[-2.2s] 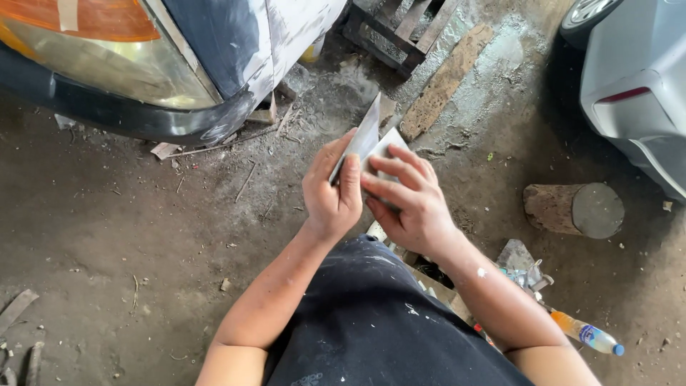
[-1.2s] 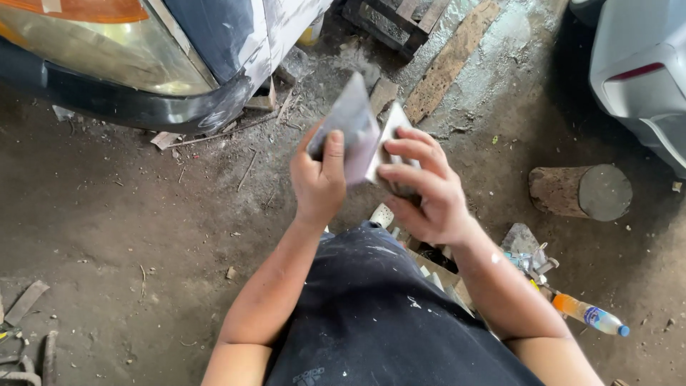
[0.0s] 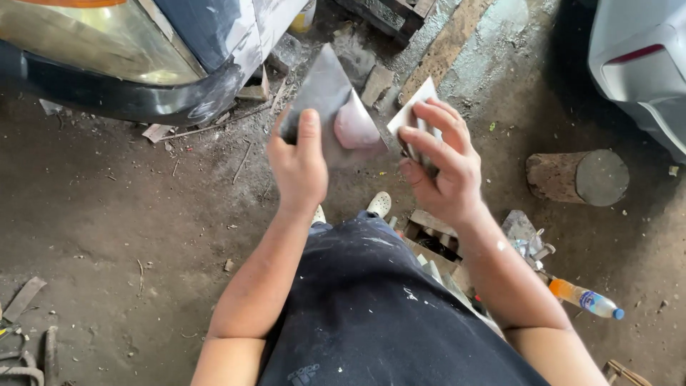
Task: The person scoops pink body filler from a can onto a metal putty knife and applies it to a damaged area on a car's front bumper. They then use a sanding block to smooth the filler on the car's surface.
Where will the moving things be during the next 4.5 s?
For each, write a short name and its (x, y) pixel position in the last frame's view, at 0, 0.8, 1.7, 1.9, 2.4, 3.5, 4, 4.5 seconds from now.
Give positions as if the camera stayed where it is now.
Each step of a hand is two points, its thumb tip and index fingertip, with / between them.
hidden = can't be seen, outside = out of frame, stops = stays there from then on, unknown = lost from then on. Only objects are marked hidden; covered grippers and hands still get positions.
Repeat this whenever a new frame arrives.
wide trapezoid metal putty knife: (332, 113) (351, 113) (341, 126) (377, 127) (367, 133) (375, 145) (370, 132) (381, 151)
small rectangular metal spreader: (418, 123) (406, 133) (412, 153) (426, 117) (407, 149) (445, 143) (408, 166) (410, 148)
left hand: (309, 115)/(320, 109) (335, 118)/(342, 113) (314, 113)/(328, 107) (353, 132)/(358, 120) (347, 114)/(350, 103) (355, 153)/(362, 136) (352, 137)/(353, 118) (377, 164)/(382, 142)
right hand: (401, 159)/(404, 130) (388, 181)/(381, 152) (404, 180)/(394, 151) (412, 153)/(412, 121) (414, 205)/(407, 176) (427, 176)/(434, 142) (402, 216)/(392, 195) (395, 194)/(385, 172)

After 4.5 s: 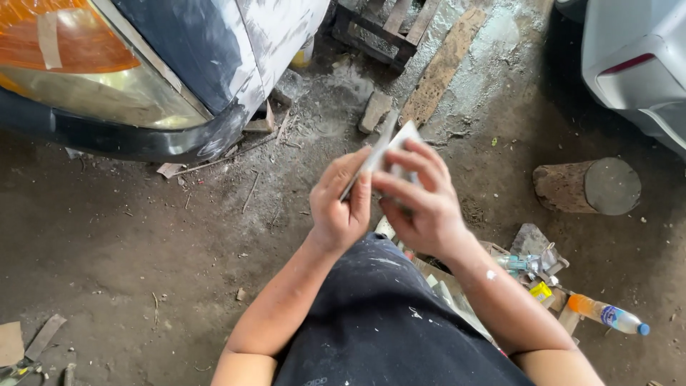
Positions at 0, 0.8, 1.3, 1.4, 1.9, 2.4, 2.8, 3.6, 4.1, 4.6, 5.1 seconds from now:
wide trapezoid metal putty knife: (368, 159) (342, 125) (346, 153) (356, 144) (352, 87) (371, 80) (341, 40) (368, 22) outside outside outside
small rectangular metal spreader: (397, 155) (386, 149) (404, 170) (426, 147) (418, 123) (462, 89) (436, 50) outside outside outside outside
left hand: (365, 171)/(369, 150) (323, 136)/(335, 135) (321, 137)/(332, 131) (333, 147)/(344, 137) (351, 105)/(349, 87) (342, 77)/(346, 63) (329, 49)/(340, 60) (338, 21)/(342, 11) outside outside outside
right hand: (388, 201)/(374, 179) (368, 197)/(354, 181) (398, 203)/(389, 176) (415, 175)/(420, 136) (419, 167)/(405, 147) (462, 113)/(451, 87) (423, 97)/(428, 50) (462, 30)/outside (428, 45)/(420, 13) outside (436, 13)/outside

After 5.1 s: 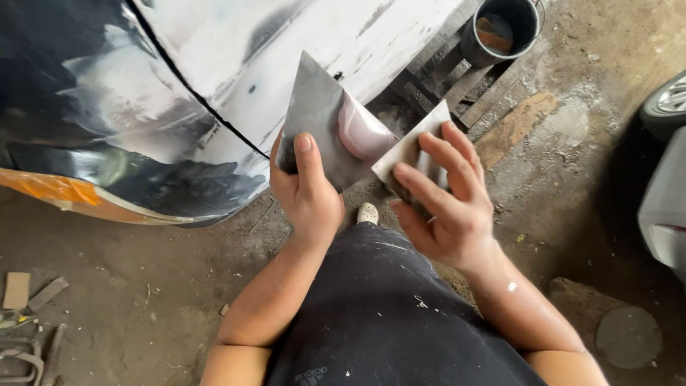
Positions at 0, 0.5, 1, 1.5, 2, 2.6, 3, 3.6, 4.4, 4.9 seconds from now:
wide trapezoid metal putty knife: (330, 127) (157, 190) (159, 195) (170, 190) (188, 195) (202, 200) (234, 189) (317, 145) (186, 223) (195, 220)
small rectangular metal spreader: (418, 155) (351, 86) (341, 39) (362, 41) (345, 46) (337, 44) (329, 59) (429, 164) (358, 71) (394, 72)
left hand: (303, 141)/(319, 130) (119, 221)/(94, 157) (128, 228)/(91, 149) (127, 218)/(99, 154) (157, 224)/(127, 165) (169, 227)/(146, 173) (206, 214)/(171, 174) (299, 166)/(306, 150) (172, 246)/(128, 207) (176, 239)/(140, 200)
right hand: (395, 199)/(402, 167) (337, 135)/(327, 96) (316, 84)/(316, 42) (345, 96)/(340, 55) (320, 90)/(323, 48) (307, 97)/(303, 66) (331, 111)/(301, 85) (415, 208)/(421, 168) (392, 55)/(361, 43) (430, 54)/(403, 30)

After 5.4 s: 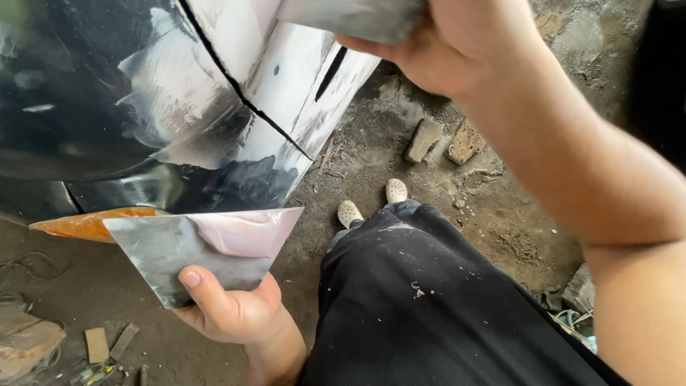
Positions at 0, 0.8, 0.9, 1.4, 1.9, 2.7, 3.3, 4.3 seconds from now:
wide trapezoid metal putty knife: (206, 248) (226, 241) (225, 242) (235, 236) (247, 232) (294, 199) (290, 211) (201, 256)
small rectangular metal spreader: (336, 54) (311, 68) (311, 66) (319, 90) (363, 127) (322, 178) (336, 201) (302, 117)
left hand: (191, 267)/(155, 243) (211, 263)/(176, 234) (211, 263)/(176, 233) (218, 257)/(195, 228) (230, 251)/(209, 222) (299, 215)/(288, 193) (266, 224)/(267, 201) (194, 288)/(174, 271)

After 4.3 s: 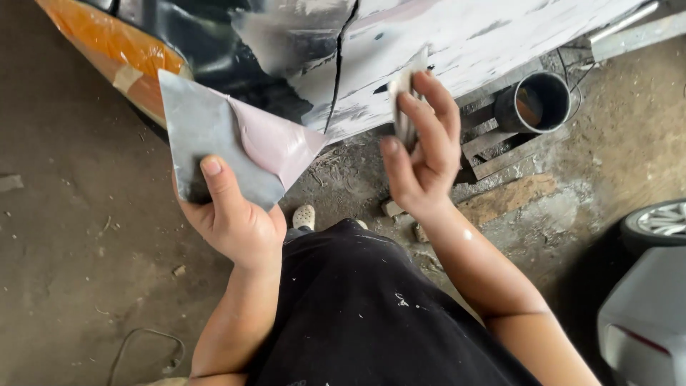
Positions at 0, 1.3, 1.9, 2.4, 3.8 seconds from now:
wide trapezoid metal putty knife: (230, 143) (213, 156) (226, 157) (240, 154) (276, 145)
small rectangular metal spreader: (407, 99) (361, 14) (354, 4) (369, 3) (406, 101)
left hand: (208, 164)/(191, 137) (183, 176)/(181, 151) (196, 179)/(198, 156) (210, 171)/(211, 148) (250, 158)/(254, 137)
right hand: (393, 133)/(406, 93) (400, 30)/(377, 19) (419, 18)/(387, 2) (436, 20)/(414, 3) (410, 145)/(388, 115)

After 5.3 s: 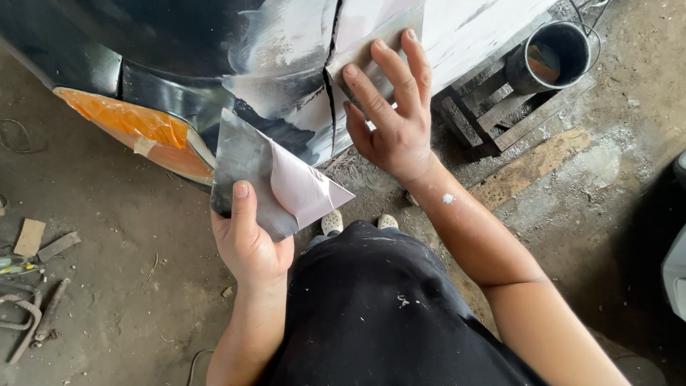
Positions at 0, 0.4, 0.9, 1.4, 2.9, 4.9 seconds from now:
wide trapezoid metal putty knife: (268, 177) (278, 167) (270, 163) (220, 167) (275, 174) (252, 177)
small rectangular metal spreader: (377, 59) (356, 188) (369, 155) (380, 62) (356, 184) hidden
left hand: (241, 185)/(236, 156) (251, 177)/(247, 147) (254, 181)/(253, 158) (201, 191)/(181, 168) (242, 179)/(242, 149) (222, 181)/(223, 148)
right hand: (356, 102)/(347, 72) (392, 221)/(351, 189) (374, 205)/(349, 187) (350, 101)/(356, 76) (383, 210)/(353, 187) unknown

